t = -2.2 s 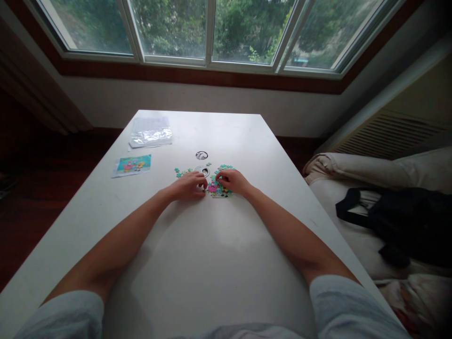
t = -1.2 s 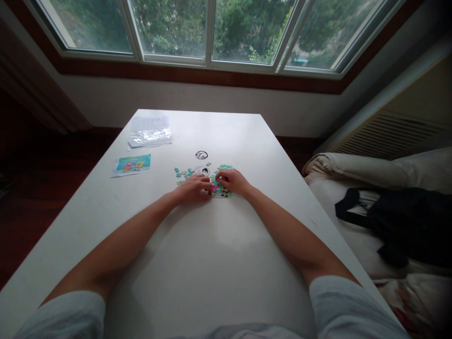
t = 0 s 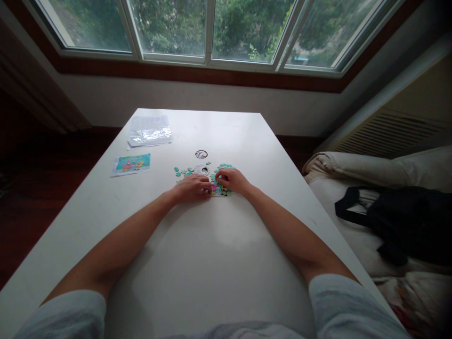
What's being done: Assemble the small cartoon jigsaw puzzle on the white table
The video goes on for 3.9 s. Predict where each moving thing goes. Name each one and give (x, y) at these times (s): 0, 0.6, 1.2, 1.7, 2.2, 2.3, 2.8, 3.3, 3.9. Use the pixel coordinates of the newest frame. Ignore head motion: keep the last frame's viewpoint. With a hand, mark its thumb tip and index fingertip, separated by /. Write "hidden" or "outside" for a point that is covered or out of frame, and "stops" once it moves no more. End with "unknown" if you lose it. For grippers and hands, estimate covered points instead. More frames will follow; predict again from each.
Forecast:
small pink and green puzzle piece: (210, 191) (209, 190) (208, 187) (204, 185) (203, 188) (202, 189) (200, 192) (205, 186) (207, 186)
left hand: (209, 194)/(209, 193) (210, 194)/(209, 193) (208, 188)/(209, 190) (202, 187)/(206, 188) (184, 212)/(183, 210) (184, 212)/(184, 211) (199, 193)/(197, 195) (205, 184)/(204, 187) (206, 185)/(205, 187)
right hand: (218, 180)/(217, 180) (213, 192)/(215, 180) (213, 192)/(215, 180) (214, 191)/(215, 180) (213, 190)/(215, 180) (213, 189)/(215, 180) (213, 189)/(215, 181) (215, 180)/(215, 181) (208, 186)/(210, 187)

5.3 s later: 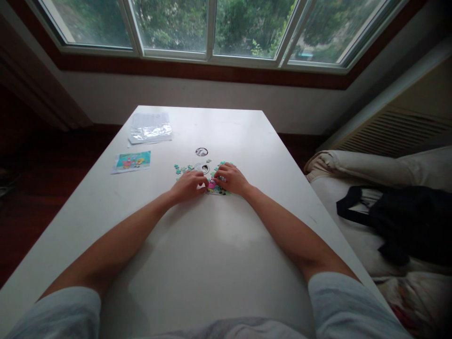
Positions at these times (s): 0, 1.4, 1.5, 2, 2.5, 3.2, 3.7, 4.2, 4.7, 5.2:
left hand: (206, 188)/(207, 188) (206, 191)/(208, 190) (206, 190)/(207, 190) (206, 190)/(207, 192) (204, 189)/(206, 191) (183, 168)/(185, 169) (184, 171)/(186, 172) (189, 176)/(191, 175) (188, 175)/(192, 173) (190, 178)/(191, 177)
right hand: (214, 180)/(215, 180) (214, 180)/(215, 180) (214, 180)/(215, 180) (214, 180)/(215, 180) (214, 181)/(214, 180) (213, 182)/(214, 180) (217, 174)/(216, 176) (236, 162)/(234, 162) (225, 166)/(224, 168) (221, 170)/(220, 171)

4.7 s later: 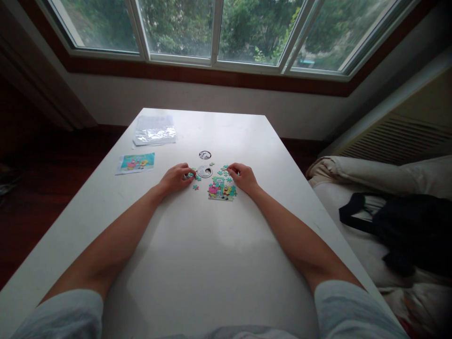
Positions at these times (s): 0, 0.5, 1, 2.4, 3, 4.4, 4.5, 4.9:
left hand: (192, 178)/(196, 176) (194, 181)/(195, 180) (195, 181)/(198, 179) (197, 177)/(198, 168) (197, 178)/(201, 175) (190, 170)/(193, 168) (192, 172)/(194, 170) (194, 176)/(196, 173)
right hand: (229, 170)/(228, 171) (225, 174)/(224, 175) (225, 174)/(223, 175) (226, 176)/(221, 171) (227, 172)/(222, 167) (227, 178)/(222, 172) (229, 176)/(225, 171) (239, 172)/(235, 169)

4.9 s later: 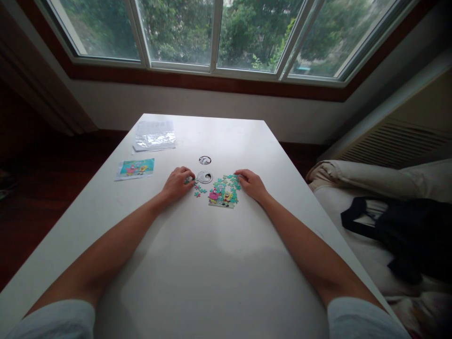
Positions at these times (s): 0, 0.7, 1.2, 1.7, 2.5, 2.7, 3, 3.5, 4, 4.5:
left hand: (193, 182)/(196, 179) (194, 183)/(196, 181) (199, 185)/(200, 184) (206, 187)/(204, 187) (206, 189)/(205, 190) (205, 187)/(204, 189) (196, 179)/(197, 181) (185, 176)/(188, 177) (179, 178)/(183, 177) (180, 180)/(185, 180)
right hand: (239, 178)/(235, 174) (233, 181)/(229, 180) (227, 186)/(223, 186) (230, 182)/(226, 183) (243, 173)/(239, 175) (240, 175)/(236, 176) (236, 178)/(233, 178) (232, 183)/(228, 180) stops

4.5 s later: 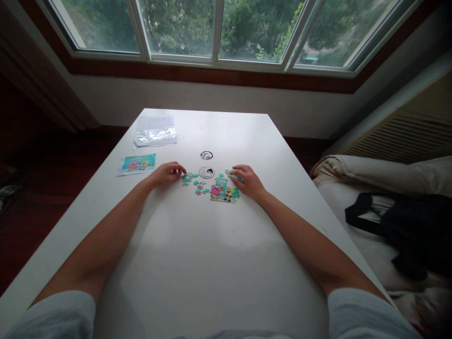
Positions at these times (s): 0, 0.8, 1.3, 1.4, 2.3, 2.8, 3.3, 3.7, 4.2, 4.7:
small teal puzzle piece: (184, 175) (183, 174) (181, 172) (181, 172) (202, 181) (208, 187) stops
left hand: (182, 175)/(186, 175) (185, 178)/(188, 175) (184, 176)/(185, 173) (183, 176)/(184, 174) (203, 185)/(205, 181) (207, 189)/(211, 186) (209, 190)/(213, 189) stops
right hand: (232, 178)/(229, 175) (233, 178)/(229, 175) (233, 178)/(229, 175) (233, 178)/(229, 175) (223, 193)/(219, 184) stops

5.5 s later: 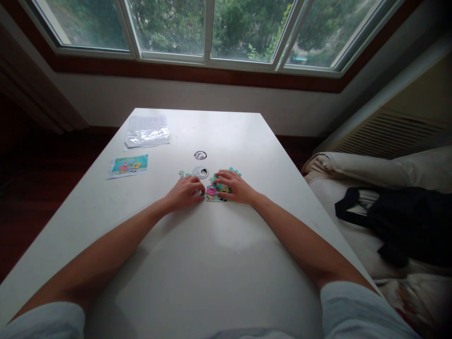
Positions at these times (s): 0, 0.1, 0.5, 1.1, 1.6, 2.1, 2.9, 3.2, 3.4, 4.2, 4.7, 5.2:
left hand: (203, 197)/(205, 194) (204, 198)/(205, 195) (200, 194)/(200, 194) (190, 180)/(193, 181) (186, 179)/(190, 179) (183, 176)/(187, 176) (182, 180)/(183, 181) (192, 184)/(197, 181) (196, 189)/(199, 183) (195, 189)/(200, 190) stops

